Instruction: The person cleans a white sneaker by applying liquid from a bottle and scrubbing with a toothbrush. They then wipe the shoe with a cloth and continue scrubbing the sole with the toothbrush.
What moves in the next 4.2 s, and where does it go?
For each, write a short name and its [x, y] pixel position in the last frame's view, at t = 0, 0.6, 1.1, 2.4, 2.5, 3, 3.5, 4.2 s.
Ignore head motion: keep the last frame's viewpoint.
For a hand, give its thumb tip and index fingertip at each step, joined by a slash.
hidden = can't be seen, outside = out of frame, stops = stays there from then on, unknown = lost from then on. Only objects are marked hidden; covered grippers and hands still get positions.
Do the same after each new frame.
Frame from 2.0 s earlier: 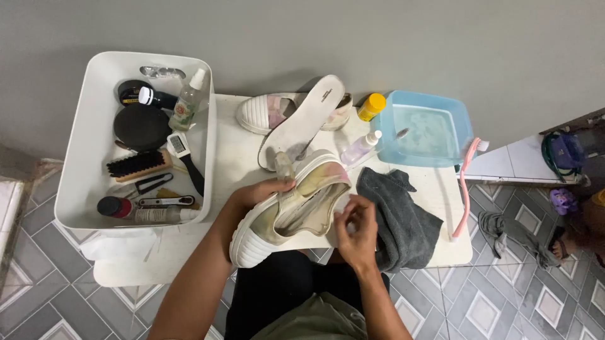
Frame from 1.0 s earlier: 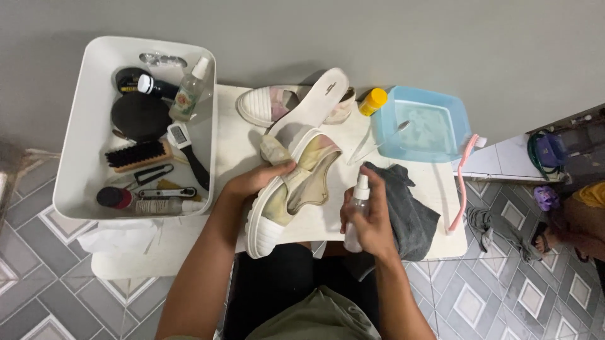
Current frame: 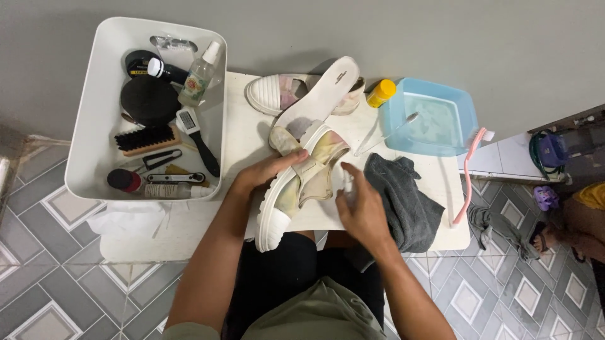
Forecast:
small clear spray bottle with pale lilac liquid: [349, 192] [351, 194] [356, 180] [326, 219] [330, 208] [343, 199] [355, 186] [391, 147]
left hand: [302, 154]/[307, 154] [303, 153]/[309, 154] [293, 144]/[305, 148] [306, 145]/[307, 147] [314, 143]/[313, 144] [312, 144]/[307, 147] [313, 143]/[305, 149] [325, 159]/[320, 156]
right hand: [341, 200]/[340, 170] [343, 197]/[345, 169] [347, 179]/[353, 156] [321, 217]/[320, 197] [320, 213]/[325, 186] [337, 199]/[340, 179] [349, 185]/[352, 167] [385, 138]/[423, 116]

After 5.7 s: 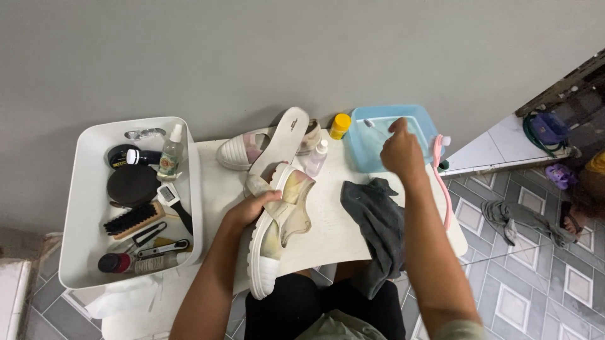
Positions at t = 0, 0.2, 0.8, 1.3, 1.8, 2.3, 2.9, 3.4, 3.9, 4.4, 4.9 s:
clear-handled toothbrush: [378, 130] [377, 143] [307, 229] [310, 229] [311, 222] [309, 239] [319, 220] [311, 229] [298, 246] [313, 224] [317, 221]
left hand: [288, 196]/[293, 195] [288, 185]/[293, 184] [280, 187]/[281, 158] [282, 191]/[290, 161] stops
right hand: [391, 144]/[393, 133] [392, 144]/[389, 143] [316, 237]/[311, 236] [316, 228]/[315, 229] [317, 227]/[313, 229] [324, 244]/[319, 244] [337, 229]/[332, 229] [320, 230]/[316, 230] [305, 251]/[303, 252] [324, 230]/[320, 232] [335, 228]/[331, 228]

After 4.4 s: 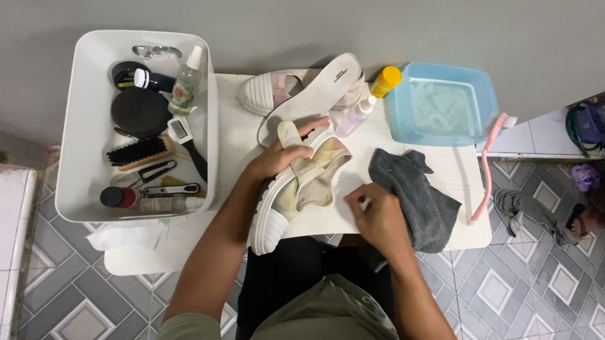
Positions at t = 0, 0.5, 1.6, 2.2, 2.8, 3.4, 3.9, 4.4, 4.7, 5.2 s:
clear-handled toothbrush: [339, 192] [343, 190] [337, 209] [340, 204] [353, 174] [353, 169] [340, 185] [338, 185] [343, 189] [359, 175]
right hand: [349, 200]/[345, 201] [361, 200]/[357, 199] [350, 218]/[346, 218] [351, 212]/[345, 210] [364, 178]/[361, 182] [362, 172]/[361, 175] [347, 187]/[344, 187] [346, 188]/[345, 189] [348, 193]/[348, 197] [367, 185]/[366, 190]

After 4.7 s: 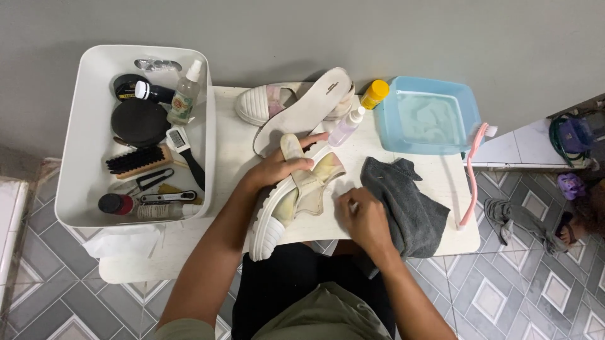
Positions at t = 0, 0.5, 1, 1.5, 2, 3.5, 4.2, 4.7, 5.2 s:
clear-handled toothbrush: [337, 195] [351, 182] [352, 181] [334, 194] [311, 217] [327, 212] [334, 203] [342, 188] [329, 201]
right hand: [341, 200]/[341, 203] [359, 191]/[359, 196] [359, 188]/[357, 192] [343, 199]/[339, 200] [314, 223]/[311, 221] [335, 220]/[329, 218] [344, 210]/[337, 212] [346, 198]/[341, 194] [328, 209]/[323, 209]

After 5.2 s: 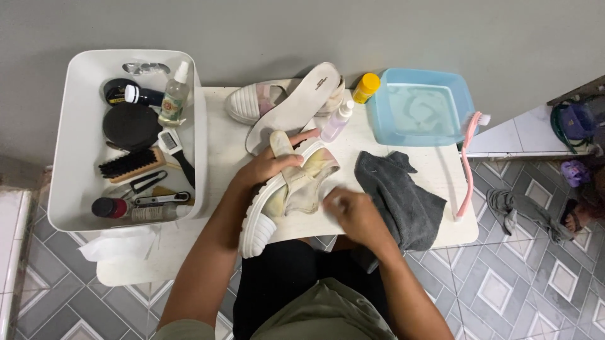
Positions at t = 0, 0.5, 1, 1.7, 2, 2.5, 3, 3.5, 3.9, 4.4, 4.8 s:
clear-handled toothbrush: [322, 197] [315, 199] [342, 179] [319, 210] [311, 214] [322, 215] [333, 192] [323, 195] [307, 209] [322, 193] [302, 214]
right hand: [322, 205]/[317, 205] [320, 207]/[317, 205] [348, 187]/[348, 187] [332, 213]/[328, 215] [324, 221]/[321, 224] [333, 225]/[325, 225] [340, 198]/[337, 199] [330, 202]/[326, 201] [313, 213]/[307, 209] [330, 196]/[328, 197] [308, 219]/[305, 220]

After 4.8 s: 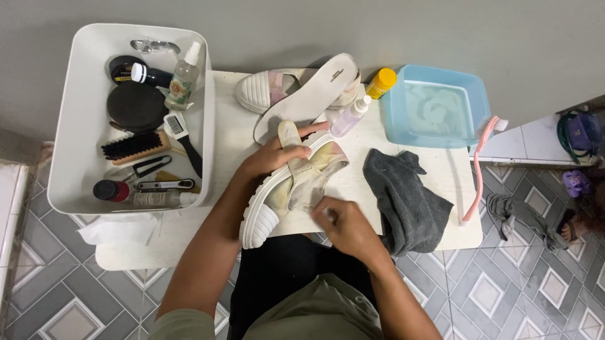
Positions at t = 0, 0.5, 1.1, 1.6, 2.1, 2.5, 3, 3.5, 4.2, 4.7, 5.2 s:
clear-handled toothbrush: [308, 210] [327, 191] [317, 203] [346, 184] [324, 209] [352, 176] [329, 191] [324, 211] [311, 215] [312, 219] [311, 225]
right hand: [313, 215]/[311, 216] [334, 199]/[329, 199] [322, 208]/[317, 204] [357, 192]/[351, 193] [334, 213]/[330, 213] [356, 184]/[356, 186] [334, 197]/[331, 196] [341, 219]/[335, 220] [319, 224]/[317, 226] [319, 232]/[316, 229] [321, 235]/[317, 232]

